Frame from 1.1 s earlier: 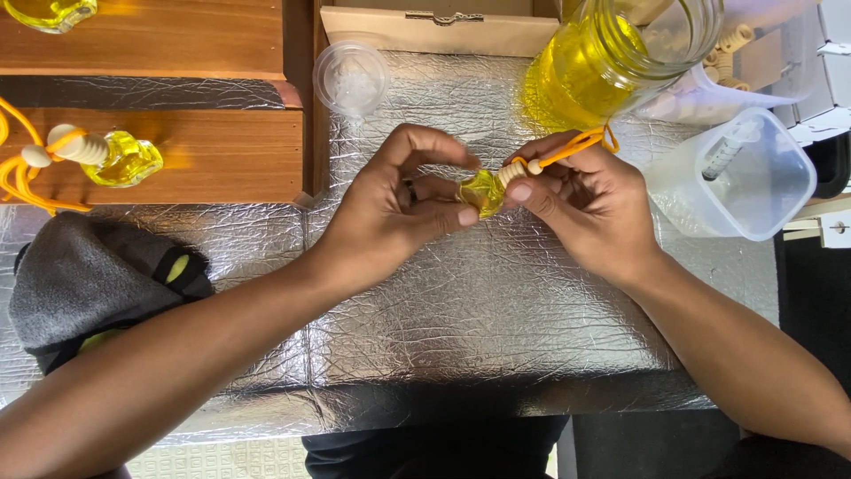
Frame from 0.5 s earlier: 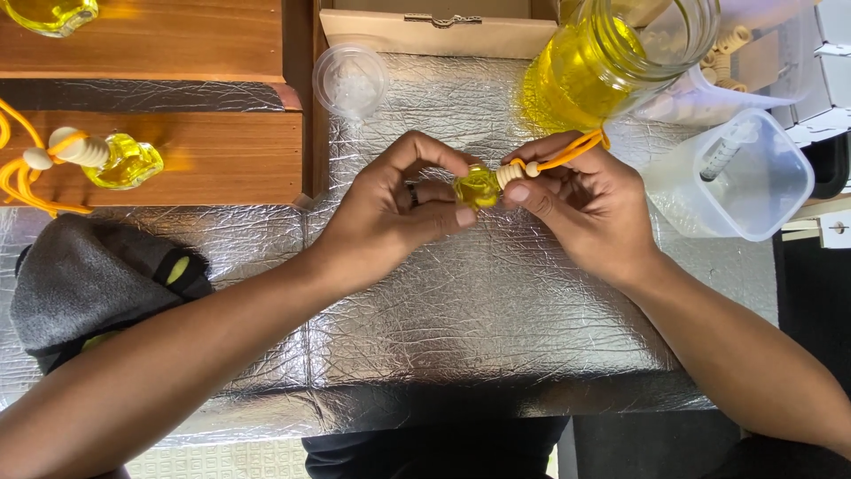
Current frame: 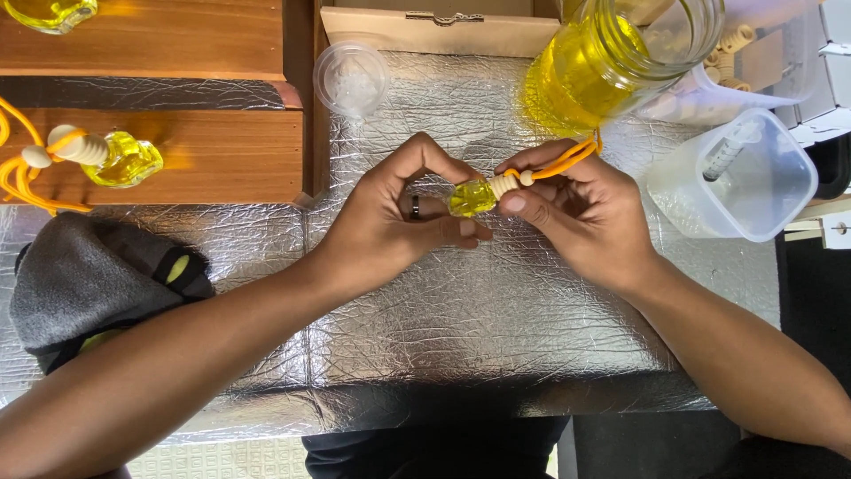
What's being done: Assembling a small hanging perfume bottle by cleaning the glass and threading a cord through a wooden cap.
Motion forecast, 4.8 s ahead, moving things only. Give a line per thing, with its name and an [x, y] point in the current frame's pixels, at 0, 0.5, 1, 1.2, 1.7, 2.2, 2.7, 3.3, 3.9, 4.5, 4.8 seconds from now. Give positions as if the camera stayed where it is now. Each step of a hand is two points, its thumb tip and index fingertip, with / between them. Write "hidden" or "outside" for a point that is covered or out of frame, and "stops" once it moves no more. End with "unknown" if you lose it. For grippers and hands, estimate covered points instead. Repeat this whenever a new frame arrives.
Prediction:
small yellow perfume bottle with wooden cap and orange cord: [483, 194] [487, 196] [487, 197] [483, 199] [490, 217] [489, 229] [487, 227] [484, 222] [483, 208] [484, 221] [485, 222]
left hand: [478, 228]/[465, 192] [481, 230]/[475, 191] [466, 203]/[460, 196] [474, 223]/[462, 176] [484, 246]/[510, 227] [487, 269]/[507, 234] [489, 265]/[504, 230] [484, 249]/[492, 235] [484, 238]/[497, 204] [486, 252]/[499, 227] [486, 247]/[492, 219]
right hand: [509, 205]/[511, 168] [514, 204]/[513, 170] [505, 210]/[501, 175] [504, 210]/[501, 180] [509, 223]/[509, 185] [501, 243]/[484, 209] [498, 240]/[485, 207] [494, 233]/[487, 202] [497, 222]/[489, 189] [500, 225]/[495, 208] [496, 225]/[499, 212]

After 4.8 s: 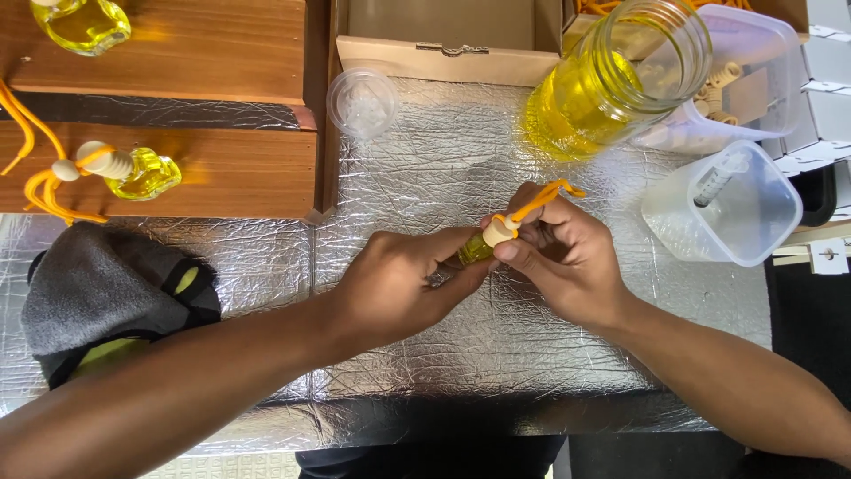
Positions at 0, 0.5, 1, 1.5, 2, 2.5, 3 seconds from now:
small yellow perfume bottle with wooden cap and orange cord: [485, 242] [488, 238] [494, 211] [505, 173] [500, 168] [488, 119] [488, 119]
left hand: [486, 266]/[492, 240] [481, 257]/[503, 194] [378, 171]/[392, 175] [424, 204]/[388, 127] [477, 229]/[482, 166] [490, 211]/[471, 126] [489, 211]/[464, 125]
right hand: [496, 245]/[498, 233] [482, 260]/[481, 238] [499, 219]/[496, 199] [515, 191]/[517, 161] [516, 188]/[512, 151] [503, 188]/[512, 124] [493, 194]/[501, 126]

